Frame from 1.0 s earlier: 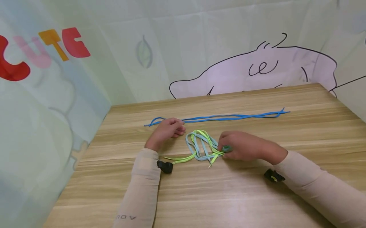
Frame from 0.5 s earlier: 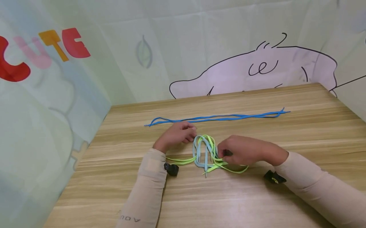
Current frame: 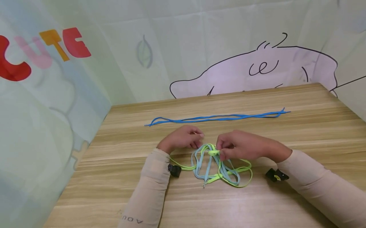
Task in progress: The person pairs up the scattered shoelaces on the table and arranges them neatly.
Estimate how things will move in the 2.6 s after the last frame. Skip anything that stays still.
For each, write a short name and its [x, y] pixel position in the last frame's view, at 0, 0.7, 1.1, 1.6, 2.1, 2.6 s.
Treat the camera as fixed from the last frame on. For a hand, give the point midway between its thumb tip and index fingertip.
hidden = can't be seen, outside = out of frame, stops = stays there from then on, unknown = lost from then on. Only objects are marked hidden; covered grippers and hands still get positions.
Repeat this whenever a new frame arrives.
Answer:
neon green shoelace: [213, 152] [214, 134] [218, 127] [221, 121] [224, 112] [225, 107]
left hand: [196, 137] [203, 140] [204, 142] [197, 135] [188, 126] [180, 119]
right hand: [212, 153] [213, 135] [220, 125] [231, 112] [243, 101] [251, 96]

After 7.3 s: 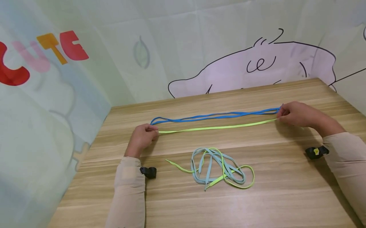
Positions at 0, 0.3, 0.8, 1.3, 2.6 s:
left hand: [152, 131] [151, 129] [144, 125] [144, 123] [140, 130]
right hand: [270, 120] [271, 119] [274, 119] [276, 117] [280, 118]

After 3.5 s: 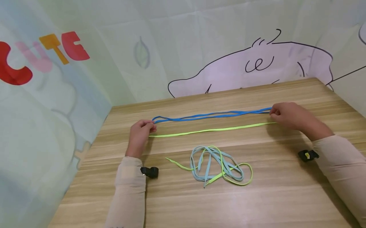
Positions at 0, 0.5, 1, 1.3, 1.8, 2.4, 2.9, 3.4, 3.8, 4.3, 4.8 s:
neon green shoelace: [222, 165] [222, 165] [222, 165] [222, 165] [222, 165] [223, 162] [227, 159] [228, 156] [226, 152] [223, 147] [222, 137]
left hand: [147, 122] [164, 125] [179, 134] [186, 138] [188, 140] [191, 141] [191, 142] [193, 142] [196, 144] [202, 146] [199, 143]
right hand: [263, 115] [253, 121] [241, 128] [234, 133] [219, 143] [211, 149] [215, 149] [213, 144] [210, 141] [208, 138] [209, 134]

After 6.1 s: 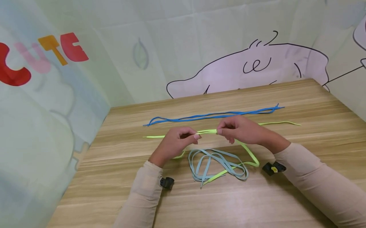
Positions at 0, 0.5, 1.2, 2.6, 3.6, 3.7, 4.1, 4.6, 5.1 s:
neon green shoelace: [213, 131] [212, 131] [218, 126] [222, 114] [221, 112] [222, 112] [221, 112] [220, 113] [218, 116]
left hand: [193, 138] [189, 135] [185, 132] [170, 120] [162, 119] [161, 119] [157, 119] [153, 122] [151, 123]
right hand: [211, 133] [213, 133] [221, 127] [227, 108] [232, 105] [232, 105] [235, 103] [243, 106] [251, 107]

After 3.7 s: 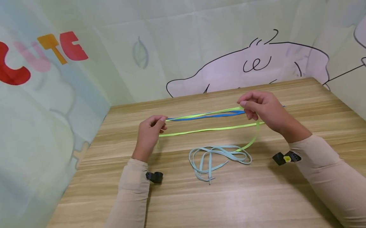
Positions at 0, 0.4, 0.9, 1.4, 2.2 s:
neon green shoelace: [222, 111] [220, 111] [219, 113] [218, 115] [217, 120]
left hand: [160, 118] [156, 118] [153, 121] [151, 122] [149, 125]
right hand: [232, 104] [234, 103] [242, 105] [251, 106] [257, 109]

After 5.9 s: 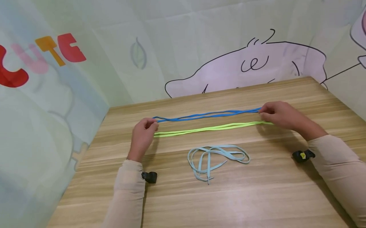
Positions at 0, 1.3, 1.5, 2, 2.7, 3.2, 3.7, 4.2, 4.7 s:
left hand: [152, 122] [178, 136] [180, 137] [180, 138] [181, 139] [182, 139] [187, 140] [204, 146] [206, 150]
right hand: [251, 114] [220, 145] [220, 153] [223, 164] [230, 167] [220, 156] [215, 146] [214, 145] [214, 143]

